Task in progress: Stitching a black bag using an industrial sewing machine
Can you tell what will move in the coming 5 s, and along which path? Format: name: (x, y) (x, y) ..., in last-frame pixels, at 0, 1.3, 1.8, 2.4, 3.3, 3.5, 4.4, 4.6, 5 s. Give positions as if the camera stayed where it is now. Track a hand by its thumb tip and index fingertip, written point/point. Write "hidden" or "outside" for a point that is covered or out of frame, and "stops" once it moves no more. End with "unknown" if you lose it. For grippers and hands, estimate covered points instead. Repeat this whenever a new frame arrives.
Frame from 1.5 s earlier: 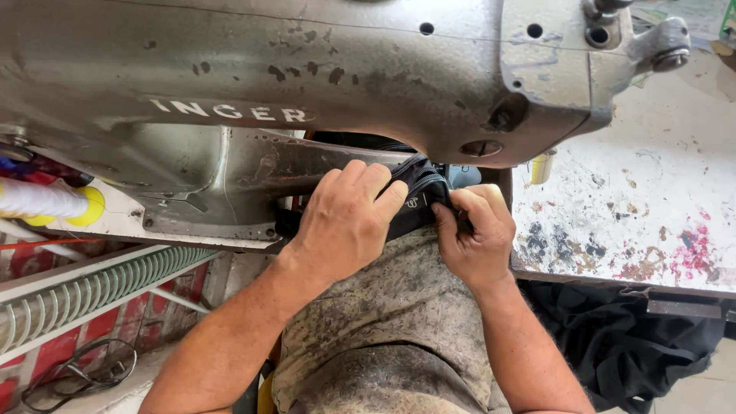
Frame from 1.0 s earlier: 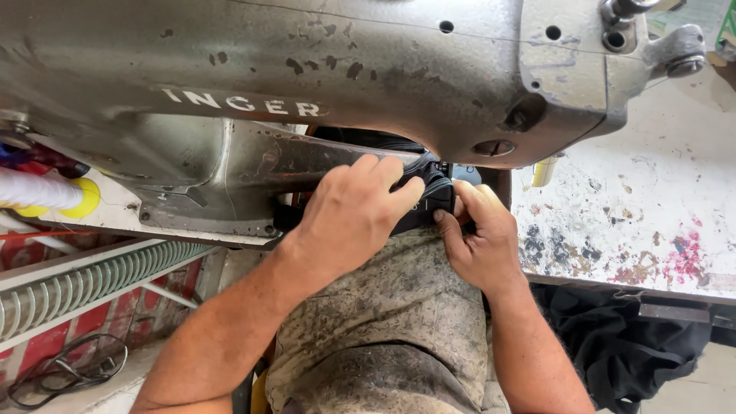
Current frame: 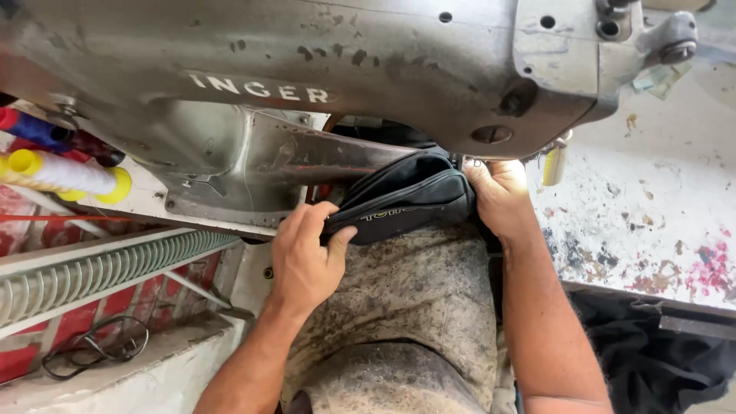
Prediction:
black zippered bag: (400, 201) (420, 194) (428, 186) (429, 185) (424, 193) (430, 190) (422, 195) (425, 195) (431, 197)
left hand: (354, 225)/(336, 203) (410, 196)/(414, 131) (419, 198)/(441, 179) (420, 195)/(438, 171) (417, 194)/(394, 174) (420, 191)/(409, 177) (409, 174)/(412, 171) (404, 171)/(415, 174) (420, 179)/(422, 169)
right hand: (470, 150)/(458, 135) (482, 165)/(477, 149) (448, 197)/(470, 180) (461, 195)/(475, 182) (466, 169)/(471, 176) (465, 169)/(474, 174) (474, 159)/(471, 163) (475, 167)/(469, 174) (479, 171)/(472, 173)

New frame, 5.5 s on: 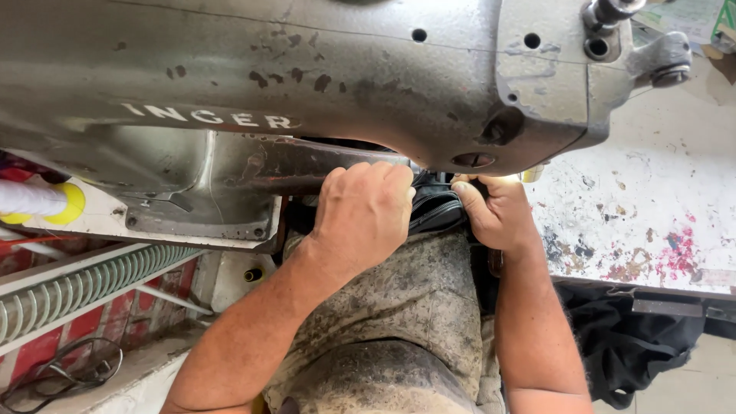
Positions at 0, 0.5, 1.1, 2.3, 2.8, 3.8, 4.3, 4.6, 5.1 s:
left hand: (399, 194)/(398, 199) (409, 190)/(400, 193) (410, 167)/(399, 181) (402, 161)/(397, 174) (401, 167)/(396, 179) (384, 181)/(381, 180) (398, 182)/(391, 188) (406, 175)/(391, 185) (376, 205)/(365, 204)
right hand: (456, 180)/(455, 182) (455, 184)/(453, 184) (461, 189)/(454, 197) (452, 184)/(449, 188) (456, 185)/(455, 188) (441, 154)/(445, 157) (459, 171)/(459, 159) (459, 171)/(459, 157) (475, 183)/(490, 175)

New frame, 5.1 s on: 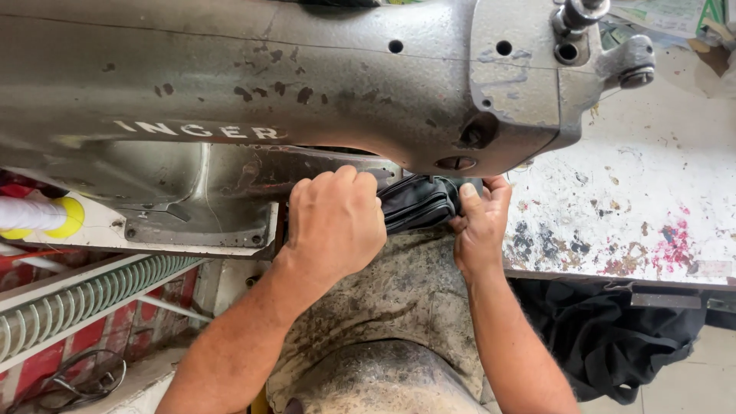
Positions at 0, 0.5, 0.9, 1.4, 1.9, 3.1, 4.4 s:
black zippered bag: (405, 205) (404, 209) (391, 209) (384, 214) (398, 215) (398, 209) (408, 205)
left hand: (370, 204)/(359, 204) (383, 190)/(368, 186) (407, 156)/(387, 170) (412, 174)/(395, 178) (411, 195)/(393, 205) (378, 170)/(364, 182) (386, 196)/(397, 182)
right hand: (467, 181)/(483, 172) (444, 172)/(473, 153) (432, 201)/(464, 169) (413, 216)/(440, 192) (416, 218)/(448, 188) (383, 237)/(446, 197) (420, 212)/(441, 195)

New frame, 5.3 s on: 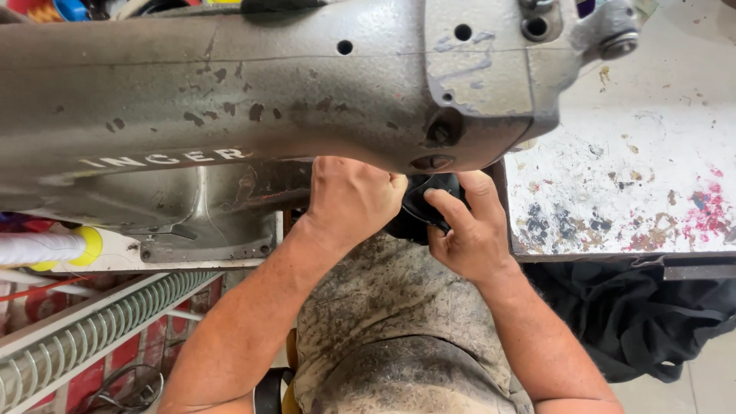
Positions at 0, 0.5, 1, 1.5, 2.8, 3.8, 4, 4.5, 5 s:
black zippered bag: (419, 205) (423, 195) (423, 195) (417, 193) (396, 194) (401, 203) stops
left hand: (377, 166)/(375, 190) (399, 164)/(388, 170) (415, 184)/(402, 164) (396, 185)/(398, 177) (342, 165)/(383, 171) (394, 182)/(406, 168) (396, 191)/(399, 179) (401, 194)/(398, 185) (401, 192)/(395, 185)
right hand: (441, 207)/(428, 192) (472, 194)/(452, 186) (401, 220)/(436, 189) (434, 203)/(428, 202) (417, 212)/(414, 201) (441, 213)/(440, 225) (442, 214)/(441, 226) (454, 202)/(476, 209) (409, 214)/(442, 219)

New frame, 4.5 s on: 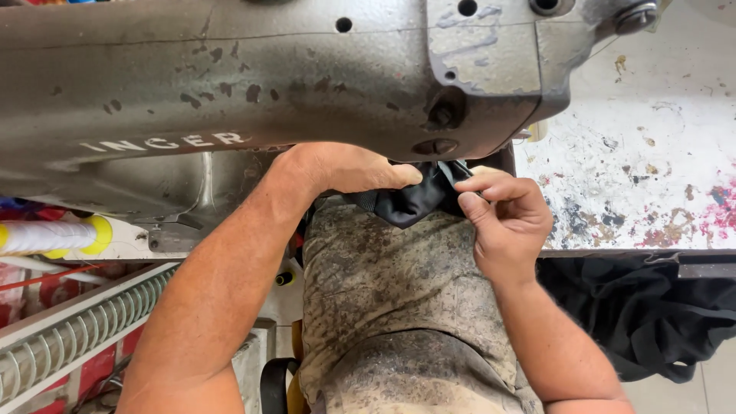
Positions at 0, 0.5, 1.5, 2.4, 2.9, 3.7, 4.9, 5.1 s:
left hand: (406, 184)/(404, 175) (407, 181)/(400, 174) (417, 176)/(388, 170) (393, 188)/(363, 185) (401, 178)/(375, 169) (407, 178)/(392, 153) (404, 178)/(388, 159) (406, 178)/(389, 159)
right hand: (461, 192)/(483, 199) (415, 204)/(448, 209) (437, 194)/(435, 204) (434, 207)/(429, 219) (432, 212)/(429, 220) (447, 194)/(465, 194) (452, 174)/(487, 161) (494, 223)/(523, 227)

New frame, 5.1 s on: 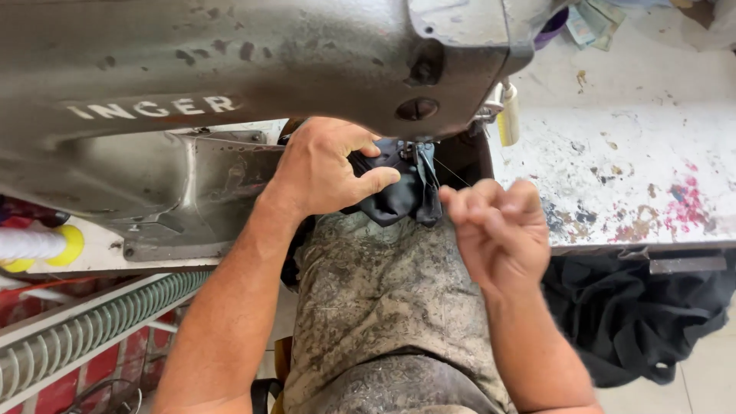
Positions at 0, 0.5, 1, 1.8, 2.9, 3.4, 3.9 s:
black zippered bag: (398, 184) (395, 186) (386, 177) (385, 172) (385, 176) (392, 180) (393, 182)
left hand: (391, 174)/(374, 156) (394, 173)/(371, 157) (395, 252)/(388, 251) (401, 215)/(393, 205) (396, 229)/(383, 197) (396, 212)/(360, 172) (398, 204)/(360, 156)
right hand: (477, 210)/(504, 211) (475, 257)/(499, 232) (441, 210)/(444, 202) (425, 218)/(430, 203) (427, 231)/(427, 208) (427, 226)/(442, 210) (426, 221)/(431, 203)

